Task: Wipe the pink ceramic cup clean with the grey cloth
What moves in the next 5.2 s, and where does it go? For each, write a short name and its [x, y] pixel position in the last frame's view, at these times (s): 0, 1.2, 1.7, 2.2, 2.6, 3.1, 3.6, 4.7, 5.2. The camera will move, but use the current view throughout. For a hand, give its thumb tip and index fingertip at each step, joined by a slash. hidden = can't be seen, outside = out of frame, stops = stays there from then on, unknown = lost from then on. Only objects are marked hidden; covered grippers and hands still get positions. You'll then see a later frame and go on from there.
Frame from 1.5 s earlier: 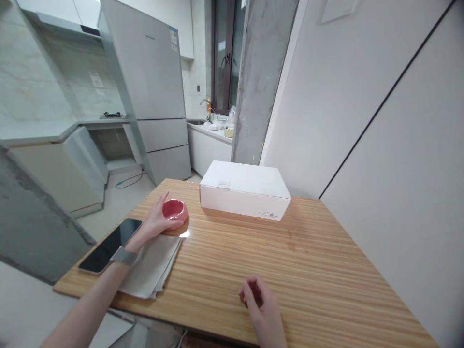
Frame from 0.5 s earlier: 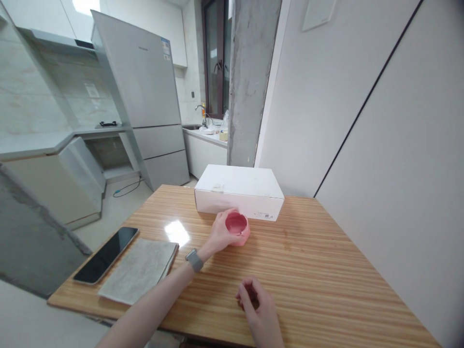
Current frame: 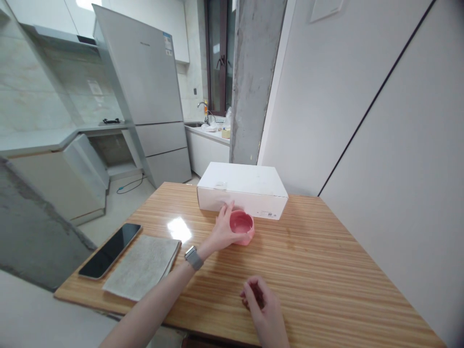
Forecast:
pink ceramic cup: [241, 228] [238, 227] [238, 227] [238, 227] [240, 227] [243, 227] [241, 234] [236, 231] [234, 242]
grey cloth: [143, 267] [141, 262] [174, 276] [237, 294] [310, 264] [270, 224] [248, 216] [241, 221] [240, 222]
left hand: [247, 237]/[235, 204] [152, 280]/[158, 285] [191, 288]/[197, 291] [259, 322]/[259, 308] [243, 247]/[235, 209] [250, 243]/[240, 213] [235, 212]/[245, 217] [231, 215]/[241, 218] [231, 218]/[238, 226]
right hand: [244, 283]/[243, 295] [238, 289]/[237, 298] [234, 272]/[229, 271] unknown

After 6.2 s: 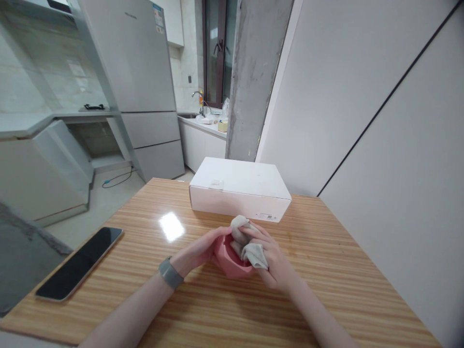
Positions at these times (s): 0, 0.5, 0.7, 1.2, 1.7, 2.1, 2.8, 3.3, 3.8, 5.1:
pink ceramic cup: [233, 256] [231, 227] [230, 239] [234, 258] [236, 236] [243, 257] [236, 232] [235, 252] [236, 242] [235, 241]
grey cloth: [249, 244] [247, 230] [246, 236] [247, 243] [252, 231] [254, 239] [251, 232] [249, 241] [248, 232] [251, 236]
left hand: [231, 229]/[239, 236] [232, 227]/[235, 222] [226, 218]/[238, 219] [232, 232]/[235, 238] [234, 228]/[236, 226] [232, 229]/[244, 243] [237, 233]/[238, 227] [230, 228]/[239, 238] [234, 231]/[235, 236] [234, 231]/[241, 232]
right hand: [252, 261]/[244, 263] [246, 248]/[234, 240] [247, 254]/[237, 250] [251, 260]/[242, 257] [252, 243]/[243, 241] [261, 250]/[248, 253] [251, 245]/[242, 241] [254, 254]/[245, 258] [250, 243]/[242, 244] [251, 250]/[246, 256]

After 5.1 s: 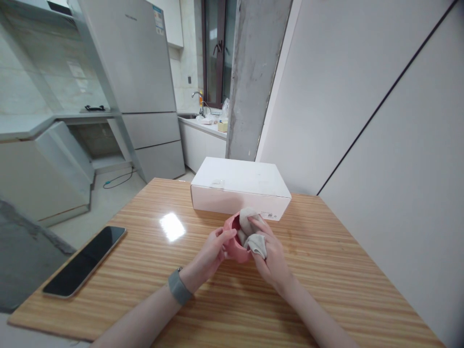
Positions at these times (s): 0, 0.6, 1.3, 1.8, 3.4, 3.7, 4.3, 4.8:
pink ceramic cup: [236, 239] [237, 240] [231, 245] [232, 237] [237, 259] [239, 243] [251, 250] [240, 236]
grey cloth: [252, 234] [250, 233] [246, 240] [248, 231] [254, 249] [255, 241] [268, 242] [266, 236]
left hand: [236, 229]/[241, 230] [235, 231]/[234, 236] [234, 227]/[243, 230] [234, 224]/[237, 220] [236, 231]/[247, 233] [235, 228]/[248, 230] [236, 230]/[259, 234] [225, 220]/[243, 222]
right hand: [251, 247]/[247, 253] [249, 247]/[246, 254] [243, 257]/[230, 256] [243, 250]/[238, 246] [255, 266]/[251, 266] [250, 256]/[243, 251] [269, 246]/[262, 245] unknown

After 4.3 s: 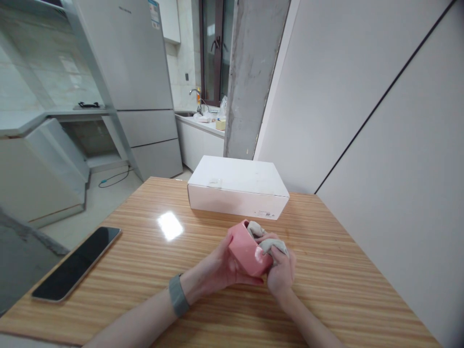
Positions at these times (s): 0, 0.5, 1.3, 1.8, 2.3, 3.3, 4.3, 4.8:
pink ceramic cup: [248, 250] [238, 236] [238, 243] [237, 235] [237, 233] [245, 243] [247, 246] [240, 243]
grey cloth: [266, 242] [263, 236] [260, 228] hidden hidden [262, 222] [264, 221] [258, 224]
left hand: [233, 230]/[257, 234] [222, 220]/[241, 221] [226, 224]/[252, 240] [221, 221]/[238, 221] [239, 242]/[222, 212] [242, 264]/[239, 219] [238, 252]/[243, 223] [238, 256]/[238, 220]

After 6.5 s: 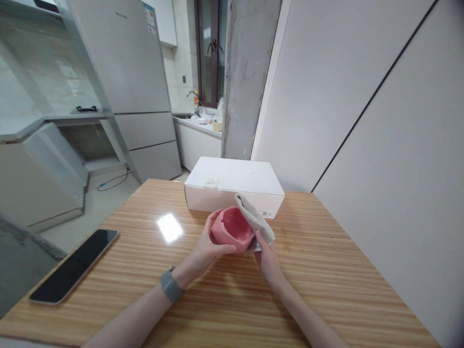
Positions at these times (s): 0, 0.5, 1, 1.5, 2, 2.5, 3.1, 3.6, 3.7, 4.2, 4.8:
pink ceramic cup: [233, 230] [238, 234] [239, 244] [234, 233] [244, 236] [242, 248] [238, 237] [245, 245] [246, 251] [237, 236] [244, 239]
left hand: [238, 249]/[225, 212] [228, 232]/[226, 209] [233, 253]/[235, 220] [235, 244]/[228, 212] [229, 231]/[235, 214] [237, 267]/[237, 221] [246, 259]/[229, 214] [239, 259]/[236, 217] [240, 274]/[239, 219] [244, 258]/[229, 213] [237, 249]/[234, 215]
right hand: [255, 228]/[251, 218] [260, 225]/[256, 213] [264, 221]/[252, 222] [264, 224]/[251, 219] [270, 223]/[261, 218] [266, 226]/[254, 221] [262, 230]/[253, 223] [270, 226]/[261, 224] [267, 227]/[259, 226] [261, 226]/[252, 219] [267, 226]/[259, 219]

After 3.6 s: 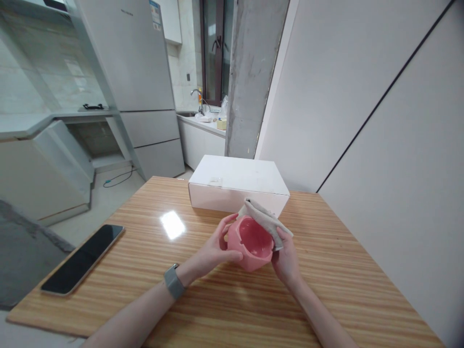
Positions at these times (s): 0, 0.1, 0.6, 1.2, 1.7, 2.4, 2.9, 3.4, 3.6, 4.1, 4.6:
pink ceramic cup: [249, 244] [250, 250] [241, 235] [248, 238] [245, 248] [248, 237] [247, 249] [240, 232] [244, 235] [242, 241] [240, 236]
left hand: [244, 258]/[241, 216] [245, 273]/[243, 218] [249, 257]/[233, 212] [242, 247]/[239, 214] [245, 276]/[243, 219] [244, 249]/[235, 211] [243, 274]/[243, 220] [248, 257]/[228, 207] [247, 258]/[231, 210] [245, 271]/[238, 215] [232, 240]/[237, 215]
right hand: [275, 225]/[266, 223] [272, 227]/[263, 225] [266, 225]/[256, 218] [272, 225]/[264, 218] [265, 228]/[255, 222] [271, 226]/[264, 218] [267, 227]/[258, 225] [263, 233]/[256, 224] [267, 230]/[258, 222] [264, 223]/[257, 220] [271, 224]/[256, 219]

